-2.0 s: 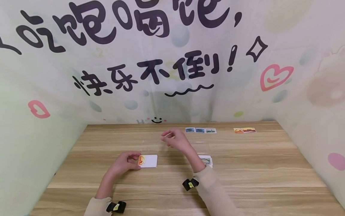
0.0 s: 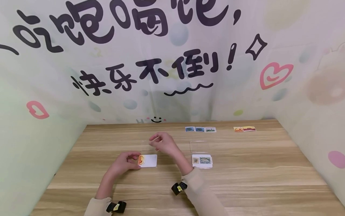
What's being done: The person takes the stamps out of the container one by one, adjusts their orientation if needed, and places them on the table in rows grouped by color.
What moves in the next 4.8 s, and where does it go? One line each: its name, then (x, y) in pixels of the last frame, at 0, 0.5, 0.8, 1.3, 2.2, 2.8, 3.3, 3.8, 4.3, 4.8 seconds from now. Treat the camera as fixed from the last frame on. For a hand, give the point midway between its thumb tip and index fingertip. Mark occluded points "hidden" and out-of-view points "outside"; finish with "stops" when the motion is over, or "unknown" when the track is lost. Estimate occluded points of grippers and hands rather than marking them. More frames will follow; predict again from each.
small tweezers: (154, 140) (151, 144) (150, 146) (149, 149) (149, 153) stops
right hand: (149, 142) (146, 146) (145, 149) (145, 152) (144, 157) stops

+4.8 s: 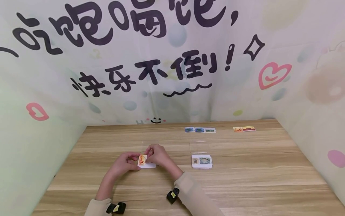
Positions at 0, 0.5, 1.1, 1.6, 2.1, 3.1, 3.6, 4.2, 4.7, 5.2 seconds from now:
orange stamp: (142, 160) (143, 159) (144, 158) (145, 156) (146, 156) (148, 154) (149, 154) (150, 153) (152, 152) (154, 152)
small tweezers: (149, 154) (149, 153) (149, 151) (150, 150) (151, 149) (153, 149) (155, 148) (156, 147) (158, 147) (160, 146)
right hand: (145, 159) (145, 158) (146, 156) (146, 155) (147, 154) (149, 151) (151, 152) (152, 151) (153, 150) (156, 150)

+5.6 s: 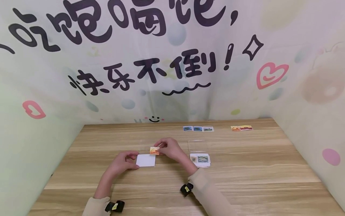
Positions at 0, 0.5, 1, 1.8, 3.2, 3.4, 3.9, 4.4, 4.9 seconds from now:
orange stamp: (155, 151) (156, 149) (158, 148) (162, 145) (169, 142) (170, 141) (172, 140) (175, 139) (177, 137)
small tweezers: (161, 145) (163, 143) (165, 142) (169, 139) (176, 136) (176, 136) (178, 135) (180, 133) (183, 132)
right hand: (156, 149) (158, 147) (161, 145) (164, 143) (171, 139) (172, 139) (174, 138) (176, 137) (179, 135)

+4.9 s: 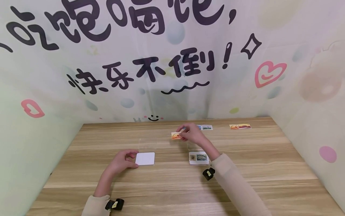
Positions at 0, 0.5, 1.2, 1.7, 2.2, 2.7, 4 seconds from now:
orange stamp: (176, 136) (179, 134) (183, 133) (186, 132) (189, 131) (192, 131) (198, 129)
small tweezers: (182, 131) (185, 130) (189, 128) (192, 128) (195, 127) (198, 126) (204, 124)
right hand: (178, 134) (181, 132) (184, 131) (188, 130) (191, 130) (193, 129) (200, 127)

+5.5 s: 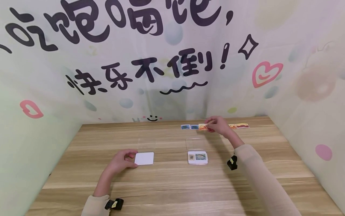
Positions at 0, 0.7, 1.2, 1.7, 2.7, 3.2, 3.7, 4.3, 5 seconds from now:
orange stamp: (203, 127) (206, 126) (209, 126) (211, 126) (219, 125) (222, 126) stops
small tweezers: (210, 122) (214, 122) (217, 122) (219, 122) (226, 122) (229, 122) stops
right hand: (205, 125) (208, 124) (211, 124) (213, 124) (221, 123) (224, 123) stops

